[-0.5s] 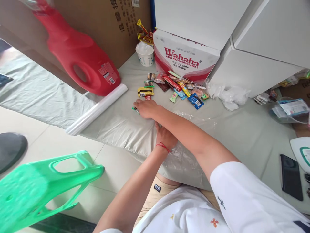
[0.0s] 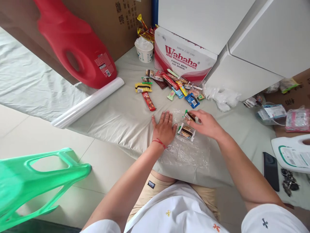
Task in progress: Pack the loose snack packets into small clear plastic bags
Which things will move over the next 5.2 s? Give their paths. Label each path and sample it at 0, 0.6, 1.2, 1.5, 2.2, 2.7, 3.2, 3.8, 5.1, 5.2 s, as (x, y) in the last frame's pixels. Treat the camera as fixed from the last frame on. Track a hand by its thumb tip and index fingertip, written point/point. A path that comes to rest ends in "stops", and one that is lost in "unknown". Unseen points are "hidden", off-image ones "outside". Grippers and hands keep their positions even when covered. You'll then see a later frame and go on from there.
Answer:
green-edged brown snack packet: (191, 117) (184, 129) (185, 132) (185, 131) (181, 132) (179, 132) (181, 131) (186, 133) stops
clear plastic wrap sheet: (189, 148) (189, 148) (189, 148) (189, 143) (184, 146) (180, 144) (180, 144) (186, 143) (197, 132) (197, 132)
left hand: (176, 124)/(173, 114) (176, 124)/(173, 114) (175, 122)/(172, 113) (174, 122)/(171, 112) (162, 126)/(163, 113) (152, 124)/(156, 117) (149, 142)/(156, 143) (169, 160)/(174, 160) (177, 124)/(176, 125) (178, 124)/(176, 125)
right hand: (186, 121)/(185, 114) (187, 135)/(184, 128) (185, 126)/(185, 116) (183, 117)/(184, 112) (185, 136)/(178, 135) (184, 140)/(175, 140) (182, 146)/(176, 136) (197, 134)/(184, 126) (206, 128)/(203, 128) (205, 127)/(202, 127)

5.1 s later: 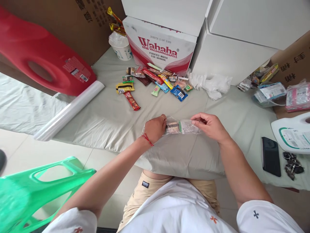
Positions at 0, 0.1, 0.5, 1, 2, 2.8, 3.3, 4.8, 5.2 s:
green-edged brown snack packet: (173, 127) (173, 127) (174, 127) (171, 126) (177, 128) (174, 130) (169, 133) (176, 140) (178, 137)
clear plastic wrap sheet: (179, 127) (180, 127) (177, 126) (169, 126) (186, 125) (183, 127) (170, 132) (178, 137) (178, 137)
left hand: (164, 120)/(164, 122) (165, 120)/(164, 122) (165, 120)/(166, 121) (152, 121)/(149, 118) (174, 130)/(180, 126) (177, 132)/(178, 127) unknown
right hand: (191, 121)/(190, 121) (191, 120)/(190, 120) (189, 119)/(184, 118) (172, 131)/(167, 128) (193, 118)/(194, 110) (185, 119)/(190, 124) (173, 133)/(169, 133) (181, 145)/(177, 133) (181, 141)/(179, 131)

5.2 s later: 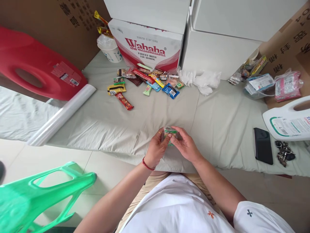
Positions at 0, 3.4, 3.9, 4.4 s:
clear plastic wrap sheet: hidden (185, 117) (197, 117) (196, 120)
right hand: (172, 137)/(170, 128) (195, 120)/(197, 119) (251, 141)/(267, 147) unknown

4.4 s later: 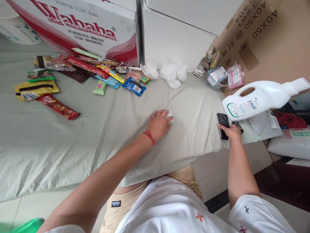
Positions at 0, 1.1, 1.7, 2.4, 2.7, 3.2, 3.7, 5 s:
clear plastic wrap sheet: (170, 116) (153, 107) (158, 109) (156, 107) (158, 106) (156, 107) (148, 105) (136, 103)
left hand: (170, 124)/(173, 119) (152, 109)/(146, 114) (140, 100)/(136, 103) (150, 108)/(149, 109) (145, 103)/(138, 103) (150, 106)/(143, 100) (131, 94)/(131, 103) (121, 89)/(124, 98)

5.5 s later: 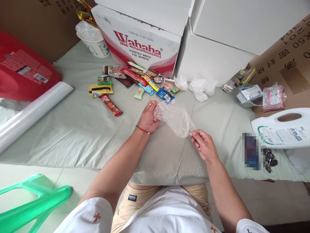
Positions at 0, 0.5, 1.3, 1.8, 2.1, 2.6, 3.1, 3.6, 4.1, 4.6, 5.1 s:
clear plastic wrap sheet: (175, 118) (181, 122) (182, 121) (170, 139) (179, 146) (166, 150) (164, 146) (172, 142) (177, 131) stops
left hand: (158, 98)/(157, 105) (163, 100)/(162, 106) (156, 102)/(154, 106) (145, 141)/(142, 123) (181, 148)/(186, 142) (147, 125)/(144, 136) (141, 128)/(140, 139) (166, 133)/(171, 128) (156, 117)/(157, 109) (154, 116)/(155, 107) (158, 117)/(159, 113)
right hand: (192, 132)/(193, 137) (209, 135)/(210, 140) (195, 137)/(187, 135) (189, 167)/(179, 166) (191, 167)/(184, 167) (199, 175)/(193, 169) (185, 128)/(183, 130) (181, 118)/(180, 122) (199, 113)/(199, 115) (148, 180)/(139, 165) (147, 167)/(142, 154)

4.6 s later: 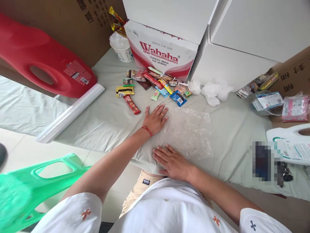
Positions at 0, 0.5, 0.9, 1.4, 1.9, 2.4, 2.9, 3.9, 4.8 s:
clear plastic wrap sheet: (186, 133) (187, 134) (186, 137) (177, 143) stops
blue snack packet: (178, 98) (178, 98) (178, 98) (178, 98) (175, 101) (157, 90) (143, 87) (136, 82) (181, 127)
dark brown snack packet: (145, 84) (145, 84) (145, 84) (145, 84) (145, 84) (145, 84) hidden hidden (177, 127)
left hand: (166, 117)/(168, 108) (170, 118)/(171, 115) (173, 126)/(170, 115) (168, 125)/(166, 113) (168, 125)/(165, 113) (168, 125)/(166, 114) (167, 125)/(166, 114) (166, 124)/(166, 115) (163, 122)/(165, 113)
right hand: (157, 172)/(151, 158) (157, 161)/(154, 149) (168, 173)/(161, 165) (195, 112)/(194, 107) (175, 105)/(179, 100) (156, 94)/(161, 90) (144, 91)/(148, 87) (141, 86)/(142, 80) (183, 132)/(177, 123)

